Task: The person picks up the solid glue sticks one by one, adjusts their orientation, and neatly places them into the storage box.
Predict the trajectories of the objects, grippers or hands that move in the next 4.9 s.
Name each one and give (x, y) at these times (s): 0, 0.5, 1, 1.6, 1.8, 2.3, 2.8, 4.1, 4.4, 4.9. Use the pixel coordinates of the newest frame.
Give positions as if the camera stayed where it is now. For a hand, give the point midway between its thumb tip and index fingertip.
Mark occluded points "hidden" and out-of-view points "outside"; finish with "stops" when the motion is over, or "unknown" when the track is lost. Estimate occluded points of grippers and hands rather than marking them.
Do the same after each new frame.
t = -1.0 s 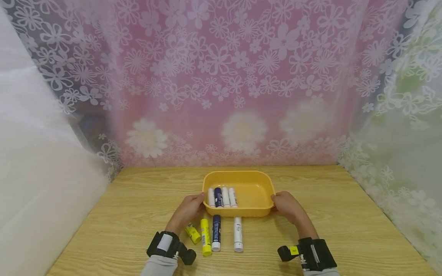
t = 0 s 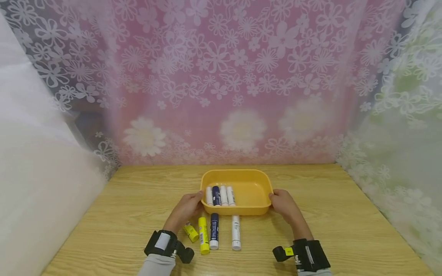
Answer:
left hand: (207, 193) (207, 193) (207, 192) (203, 189) (198, 184) (195, 205) (194, 219) (190, 224) (187, 220) (186, 219)

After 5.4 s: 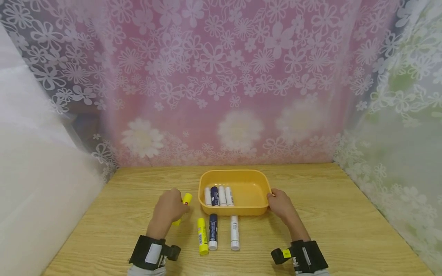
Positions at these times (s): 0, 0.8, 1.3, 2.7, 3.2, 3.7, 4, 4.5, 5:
yellow glue stick: (182, 209) (221, 180) (240, 179) (261, 194) stops
left hand: (188, 208) (226, 179) (244, 179) (263, 192) stops

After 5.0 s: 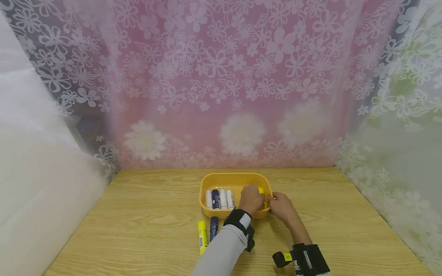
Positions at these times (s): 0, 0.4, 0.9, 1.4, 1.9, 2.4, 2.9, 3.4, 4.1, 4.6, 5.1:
yellow glue stick: (203, 239) (203, 239) (203, 239) (203, 239) (203, 239) (203, 239) (203, 239) (203, 239) (204, 239) (201, 239) (195, 235)
left hand: (262, 197) (260, 194) (249, 178) (225, 180) (204, 190) (199, 207) (203, 222) (203, 228) (208, 232) (206, 233) (202, 231)

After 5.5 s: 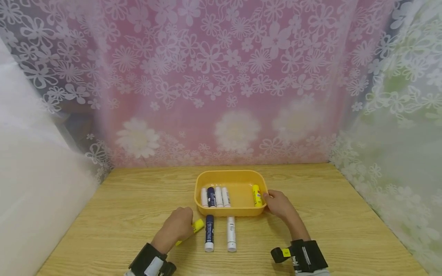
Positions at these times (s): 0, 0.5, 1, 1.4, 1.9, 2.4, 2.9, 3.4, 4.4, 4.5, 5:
yellow glue stick: (189, 232) (189, 233) (188, 228) (201, 216) (233, 194) (253, 180) (253, 188) (252, 193) stops
left hand: (195, 228) (194, 230) (195, 226) (207, 214) (240, 193) (254, 181) (257, 184) (255, 190) stops

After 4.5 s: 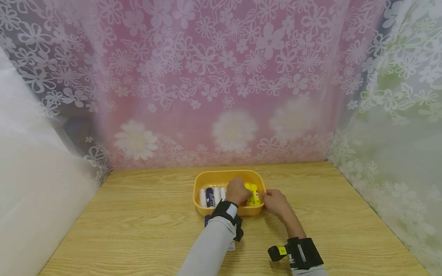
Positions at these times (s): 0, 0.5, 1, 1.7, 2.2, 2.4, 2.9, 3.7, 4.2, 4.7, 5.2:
navy glue stick with white base: (207, 222) (207, 222) (207, 222) (207, 222) (207, 222) (207, 222) (207, 222) (207, 233) (206, 233) (202, 236) (201, 236)
left hand: (251, 192) (251, 191) (246, 185) (235, 178) (224, 198) (223, 202) (214, 213) (215, 231) (212, 231) stops

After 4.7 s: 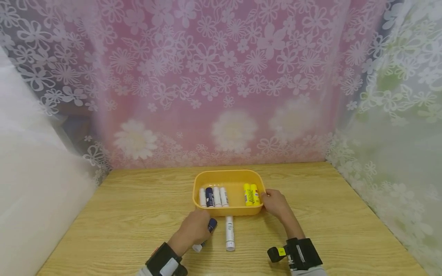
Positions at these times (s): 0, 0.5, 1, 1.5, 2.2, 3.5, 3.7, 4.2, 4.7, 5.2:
navy glue stick with white base: (205, 235) (205, 235) (205, 235) (205, 235) (216, 222) (243, 177) (242, 183) (241, 192) stops
left hand: (211, 231) (211, 230) (211, 230) (210, 231) (220, 222) (248, 177) (246, 182) (243, 190) (246, 192) (246, 195)

